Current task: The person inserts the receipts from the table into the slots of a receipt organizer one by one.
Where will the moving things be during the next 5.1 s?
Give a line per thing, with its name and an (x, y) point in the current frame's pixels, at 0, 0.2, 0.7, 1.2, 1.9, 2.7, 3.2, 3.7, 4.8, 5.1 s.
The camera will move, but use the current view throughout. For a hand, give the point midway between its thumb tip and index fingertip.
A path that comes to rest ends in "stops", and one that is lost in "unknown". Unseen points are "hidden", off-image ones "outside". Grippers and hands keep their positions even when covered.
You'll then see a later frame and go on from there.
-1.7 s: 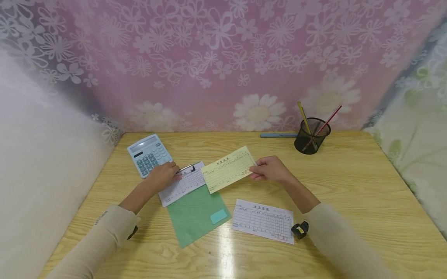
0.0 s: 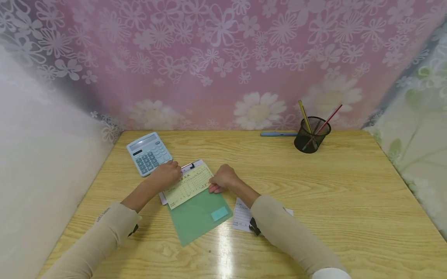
white receipt: (243, 217) (243, 217) (243, 217) (243, 217) (243, 217) (243, 217) (243, 217) (266, 220) (275, 209) (275, 204)
right hand: (216, 183) (215, 182) (212, 180) (210, 179) (225, 177) (278, 197) (288, 214) (288, 218) (294, 205) (292, 199)

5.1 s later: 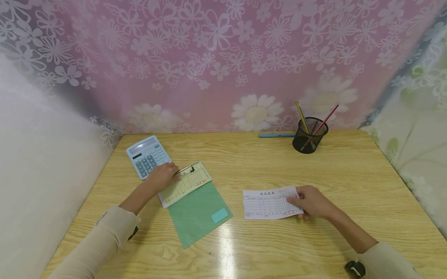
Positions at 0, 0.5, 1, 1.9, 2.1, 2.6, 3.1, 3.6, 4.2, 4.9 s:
yellow receipt: (186, 183) (186, 183) (186, 183) (186, 190) (208, 165) (208, 165) (208, 165) hidden hidden hidden
white receipt: (272, 204) (270, 189) (263, 178) (215, 182) (207, 187) (199, 188) (199, 187) stops
small clipboard receipt organizer: (186, 170) (186, 170) (186, 170) (197, 170) stops
green plastic folder: (199, 214) (199, 214) (199, 214) (211, 216) stops
left hand: (184, 178) (184, 178) (184, 176) (195, 175) stops
right hand: (290, 200) (295, 196) (290, 185) (243, 181) (233, 183) (226, 185) (225, 184) (223, 180) (221, 179) (231, 181)

